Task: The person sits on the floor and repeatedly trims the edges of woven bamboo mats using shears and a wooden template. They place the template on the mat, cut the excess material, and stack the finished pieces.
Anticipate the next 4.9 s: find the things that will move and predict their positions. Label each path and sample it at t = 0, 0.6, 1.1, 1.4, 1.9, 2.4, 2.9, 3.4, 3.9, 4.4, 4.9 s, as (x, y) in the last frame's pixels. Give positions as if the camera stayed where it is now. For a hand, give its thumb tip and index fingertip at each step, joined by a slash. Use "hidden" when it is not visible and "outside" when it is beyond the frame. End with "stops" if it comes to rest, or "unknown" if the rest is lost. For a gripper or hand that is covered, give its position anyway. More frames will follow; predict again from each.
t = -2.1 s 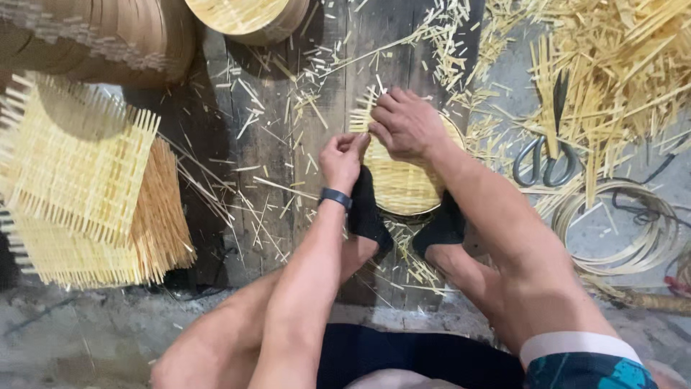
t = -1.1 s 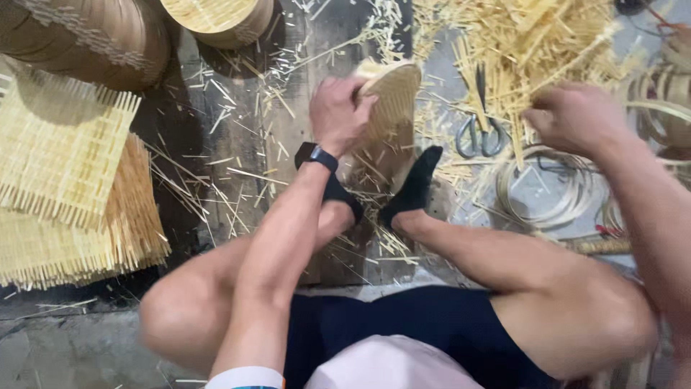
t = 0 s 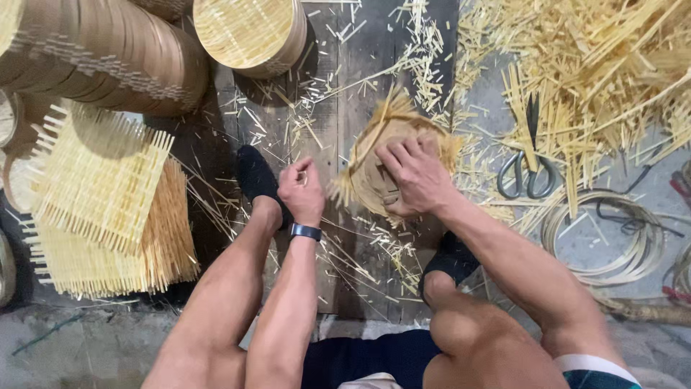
round woven bamboo tray: (399, 162) (422, 170) (420, 172) (417, 172) (418, 168) (413, 180) (417, 185) (413, 182) (413, 184) (416, 184) (407, 179)
round wooden template with handle: (397, 164) (420, 172) (419, 174) (416, 173) (418, 169) (414, 182) (417, 186) (415, 182) (415, 185) (419, 186) (408, 182)
large metal shears: (529, 155) (538, 144) (520, 192) (510, 224) (469, 186) (478, 189) (494, 190) (478, 181) (472, 177) (463, 172) (466, 170)
left hand: (311, 165)/(309, 160) (416, 197)/(390, 161) (425, 199)/(402, 152) (431, 192)/(391, 149) (430, 192)/(392, 149) (423, 197)/(398, 168) (433, 209)/(411, 168) (425, 206)/(399, 159) (419, 213)/(412, 160) (406, 213)/(426, 163) (413, 203)/(392, 167)
right hand: (392, 208)/(384, 151) (513, 158)/(525, 155) (511, 212)/(516, 208) (498, 248)/(503, 246) (458, 206)/(463, 211) (463, 191)/(463, 198) (487, 204)/(509, 202) (486, 190)/(502, 185) (486, 183)/(501, 172) (468, 181)/(494, 170) (472, 179)/(495, 166)

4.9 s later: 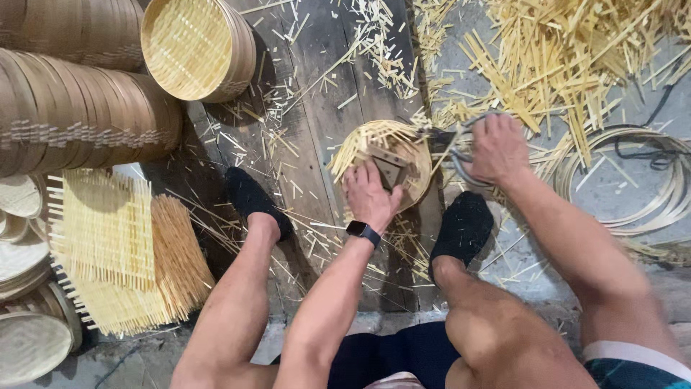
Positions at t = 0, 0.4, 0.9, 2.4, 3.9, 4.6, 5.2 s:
round woven bamboo tray: (387, 165) (386, 168) (387, 174) (400, 179) (392, 185) (389, 191) (389, 192)
round wooden template with handle: (388, 168) (389, 169) (392, 175) (402, 179) (393, 185) (393, 190) (395, 192)
large metal shears: (451, 139) (450, 138) (444, 143) (467, 133) (459, 152) (446, 146) (454, 157)
left hand: (398, 189)/(367, 157) (388, 197)/(375, 158) (377, 202)/(381, 160) (410, 204)/(390, 142) (406, 203)/(362, 163) (385, 215)/(384, 161) (381, 216)/(395, 166)
right hand: (458, 149)/(482, 128) (463, 142)/(480, 130) (447, 156)/(472, 129) (477, 149)/(494, 131) (468, 156)/(482, 138) (456, 160)/(482, 125) (465, 175)/(488, 159)

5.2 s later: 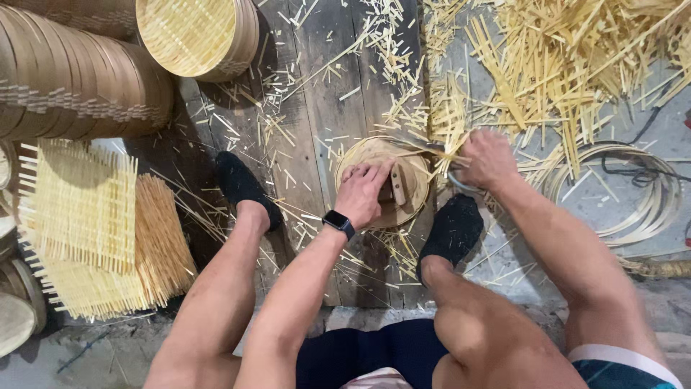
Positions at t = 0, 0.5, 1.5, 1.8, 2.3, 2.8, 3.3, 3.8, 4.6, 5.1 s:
round woven bamboo tray: (382, 182) (387, 181) (401, 187) (397, 183) (401, 182) (393, 171) (388, 169) (401, 142) (386, 131) (357, 127)
round wooden template with handle: (388, 182) (387, 183) (398, 191) (394, 185) (400, 183) (392, 171) (388, 169) (410, 160) (407, 159) (467, 183)
large metal shears: (447, 152) (534, 93) (522, 113) stops
left hand: (372, 205)/(390, 156) (385, 208)/(379, 157) (394, 146)/(391, 141) (358, 174)/(351, 178) (359, 172)/(353, 174) (381, 213)/(383, 213) (371, 211)/(369, 207) (385, 159)/(382, 152) (353, 110)/(358, 129) (311, 141)/(317, 137)
right hand: (456, 171)/(480, 158) (511, 117)/(549, 104) (432, 174)/(440, 171) (435, 184)/(440, 181) (440, 181)/(444, 178) (428, 188)/(428, 189) (425, 181)/(450, 158) (400, 169)/(409, 142) (427, 156)/(406, 143) (488, 196)/(479, 173)

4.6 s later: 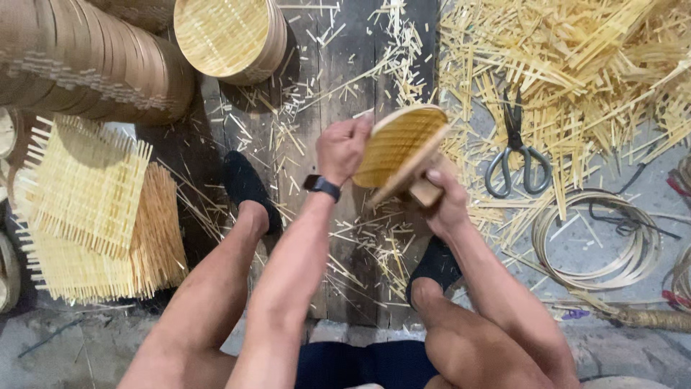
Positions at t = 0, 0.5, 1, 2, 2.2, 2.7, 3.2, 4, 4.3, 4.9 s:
round woven bamboo tray: (396, 143) (363, 138) hidden hidden hidden hidden hidden hidden hidden hidden
round wooden template with handle: (413, 171) (467, 200) (446, 206) (386, 183) (384, 181) (384, 181) hidden hidden hidden hidden
square woven bamboo mat: (86, 186) (86, 186) (86, 186) (60, 193) (35, 187) (148, 140) (374, 182) (384, 174) (382, 177) (377, 186)
left hand: (369, 118)/(370, 138) (318, 146)/(323, 143) (395, 132)/(397, 145) (152, 142)/(145, 114) (153, 145)/(146, 121) (154, 150)/(147, 129) (394, 240)/(392, 223) (343, 185)/(339, 179) (344, 184)/(338, 177) (346, 182)/(337, 174)
right hand: (434, 169)/(414, 156) (485, 213)/(478, 192) (467, 221)/(460, 193) (439, 196)/(426, 194) (438, 211)/(425, 212) (443, 202)/(430, 203) (438, 185)/(436, 190) (436, 187)/(445, 180) (437, 188)/(447, 180) (543, 215)/(585, 211)

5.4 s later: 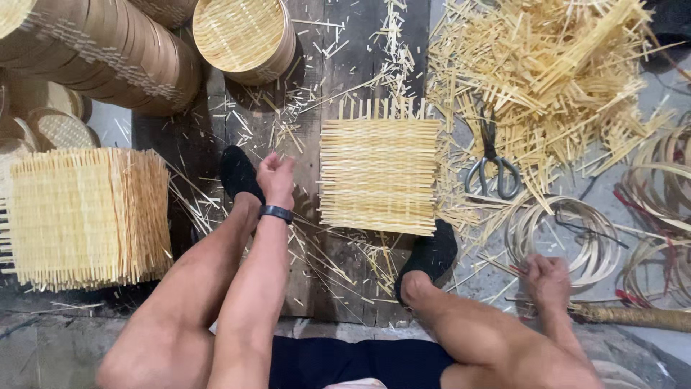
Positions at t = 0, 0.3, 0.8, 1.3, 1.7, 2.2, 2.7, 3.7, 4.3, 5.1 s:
thin bamboo hoop: hidden (568, 246) (689, 282) (433, 172) (402, 184) (409, 206) (410, 157) (395, 201) (387, 186) (404, 228)
left hand: (293, 158)/(276, 155) (290, 154)/(276, 149) (288, 144)/(277, 138) (328, 143)/(362, 165) (323, 142)/(342, 159) (357, 155)/(357, 178) (424, 236)/(413, 220) (349, 155)/(340, 176) (332, 145)/(328, 164) (366, 165)/(368, 189)
right hand: (528, 258)/(532, 256) (540, 268)/(548, 267) (652, 263)/(652, 272) (568, 124)/(551, 187) (475, 123)/(451, 150) (449, 132)/(476, 165) (491, 125)/(463, 135) (445, 153)/(461, 182) (450, 146)/(451, 168) (387, 170)/(425, 182)

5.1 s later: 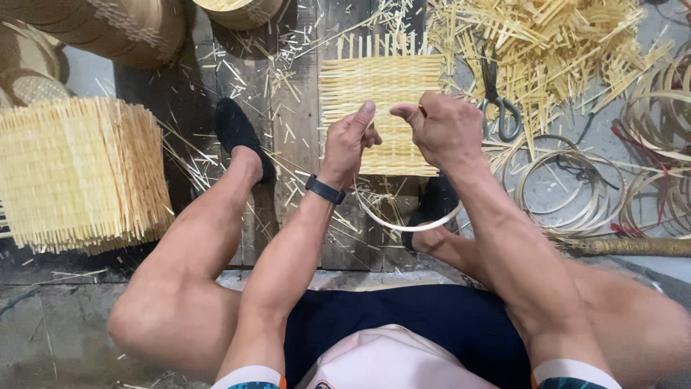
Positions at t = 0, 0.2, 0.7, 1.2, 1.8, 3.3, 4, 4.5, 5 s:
thin bamboo hoop: (408, 170) (405, 164) (387, 110) (377, 113) stops
left hand: (368, 105)/(370, 133) (368, 106)/(371, 131) (312, 86)/(322, 111) (327, 111)/(322, 110) (329, 119)/(325, 115) (333, 121)/(326, 119) (330, 128)/(324, 125) (356, 83)/(351, 82) (364, 66)/(364, 73)
right hand: (390, 109)/(427, 121) (395, 108)/(425, 121) (464, 77)/(440, 90) (424, 113)/(430, 106) (418, 115)/(423, 108) (417, 115)/(423, 113) (419, 119)/(422, 117) (359, 160)/(367, 123) (349, 162)/(349, 143)

